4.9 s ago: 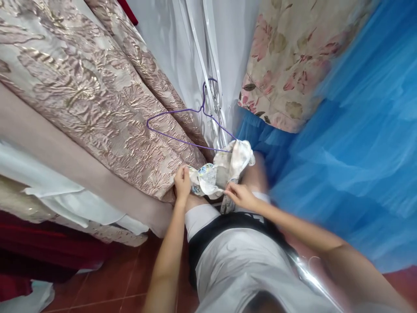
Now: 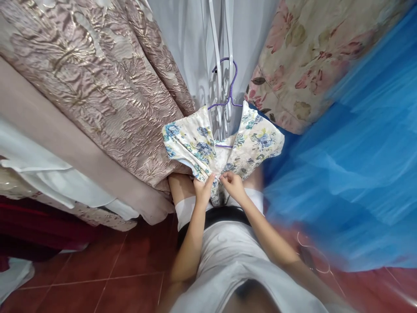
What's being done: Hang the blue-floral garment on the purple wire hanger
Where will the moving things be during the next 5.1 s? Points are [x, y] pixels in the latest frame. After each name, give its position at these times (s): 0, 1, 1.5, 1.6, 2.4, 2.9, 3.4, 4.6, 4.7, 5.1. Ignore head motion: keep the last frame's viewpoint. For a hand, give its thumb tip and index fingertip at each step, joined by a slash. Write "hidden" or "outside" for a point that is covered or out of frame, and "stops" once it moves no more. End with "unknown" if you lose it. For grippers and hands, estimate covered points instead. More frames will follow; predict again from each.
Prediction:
white garment with blue floral print: [220, 158] [221, 157] [220, 158] [221, 157] [225, 153] [228, 156] [226, 156] [250, 161] [256, 179] [228, 200]
left hand: [214, 174]/[208, 168] [211, 179]/[207, 170] [217, 187]/[216, 181] [221, 187]/[222, 183] [237, 201]/[239, 203] [224, 129]/[229, 118] [215, 99]/[218, 103] [270, 179]/[276, 171] [261, 181]/[265, 175] [222, 187]/[221, 196]
right hand: [220, 177]/[221, 181] [222, 180]/[222, 185] [222, 184]/[222, 188] [222, 185]/[223, 189] [230, 116]/[231, 130] [234, 119]/[235, 131] [228, 135]/[231, 143] unknown

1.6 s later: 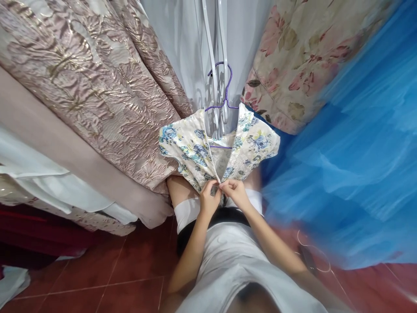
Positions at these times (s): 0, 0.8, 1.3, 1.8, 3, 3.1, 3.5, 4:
white garment with blue floral print: [219, 158] [222, 154] [225, 157] [223, 157] [248, 162] [254, 179] [226, 200] [208, 198]
left hand: [219, 187]/[220, 184] [236, 201]/[238, 203] [220, 131]/[225, 119] [211, 102]/[214, 105] [268, 178]/[274, 171] [259, 181]/[263, 175] [220, 188]/[220, 197] [205, 194]/[201, 202]
right hand: [221, 185]/[222, 189] [226, 117]/[228, 132] [230, 121]/[231, 132] [225, 136]/[229, 144] unknown

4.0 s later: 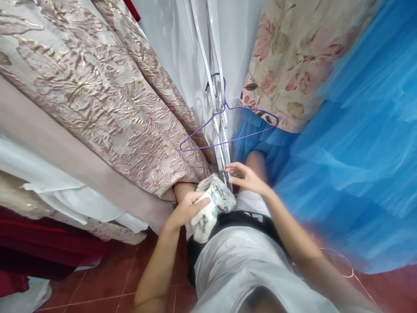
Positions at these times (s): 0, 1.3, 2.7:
white garment with blue floral print: [214, 203] [218, 167] [212, 168]
left hand: [210, 199]/[207, 207] [191, 124]/[196, 122] [168, 122]/[175, 119]
right hand: [229, 182]/[226, 169] [244, 144]/[247, 146] [244, 151]/[248, 152]

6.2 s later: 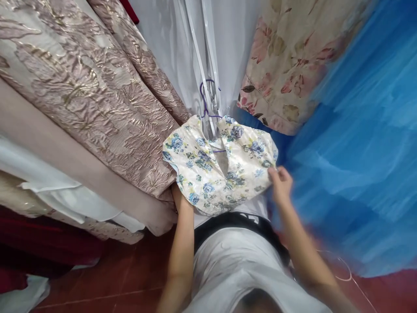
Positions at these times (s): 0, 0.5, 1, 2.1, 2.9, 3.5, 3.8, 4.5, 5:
white garment with blue floral print: [220, 170] [223, 162] [219, 159] [218, 159] [214, 165] [214, 162] [215, 161] [224, 169] [233, 189]
right hand: [268, 170]/[272, 177] [262, 174]/[267, 182] [252, 183]/[257, 178] [225, 186]/[231, 191] [209, 131]/[212, 142] [211, 146]/[217, 152] [221, 181]/[224, 185] [224, 189]/[225, 192] [219, 190]/[220, 196]

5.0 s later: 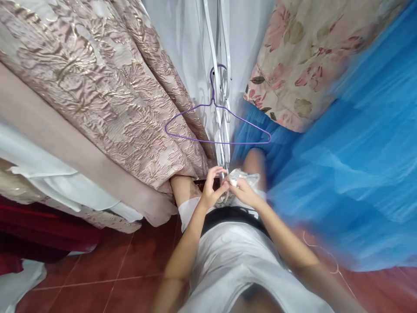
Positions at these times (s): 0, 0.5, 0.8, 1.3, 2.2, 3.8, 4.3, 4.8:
white garment with blue floral print: [237, 183] [240, 183] [241, 180] [225, 161] [219, 151] [189, 176] [216, 159] [217, 161]
purple wire hanger: [216, 117] [216, 117] [216, 117] [216, 117] [216, 117] hidden hidden [226, 116]
left hand: [229, 185]/[224, 171] [224, 187]/[217, 195] [202, 179]/[195, 184] [177, 162]/[178, 159] [166, 123]/[171, 125] unknown
right hand: [223, 184]/[224, 190] [263, 165]/[261, 178] [290, 144]/[289, 156] [241, 119]/[243, 128] [239, 124]/[240, 126] [227, 192]/[222, 192] [233, 192]/[230, 196] [222, 183]/[222, 182]

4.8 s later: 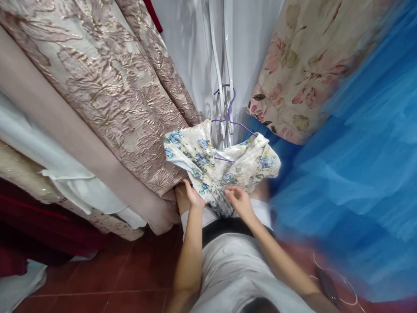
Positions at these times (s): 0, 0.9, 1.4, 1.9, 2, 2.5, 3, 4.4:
white garment with blue floral print: [220, 169] [227, 169] [227, 164] [231, 161] [231, 160] [230, 166] [230, 160] [241, 170]
left hand: [195, 176]/[207, 170] [230, 199]/[228, 194] [241, 204]/[241, 206] [241, 207]/[241, 207] [239, 193]/[237, 192] [234, 131]/[233, 136] [181, 125]/[182, 129] [229, 177]/[230, 179]
right hand: [225, 190]/[225, 190] [229, 199]/[231, 203] [234, 157]/[234, 166] [236, 131]/[235, 139] [238, 132]/[236, 139] [236, 139]/[240, 147] [238, 175]/[241, 179] [245, 170]/[253, 157]

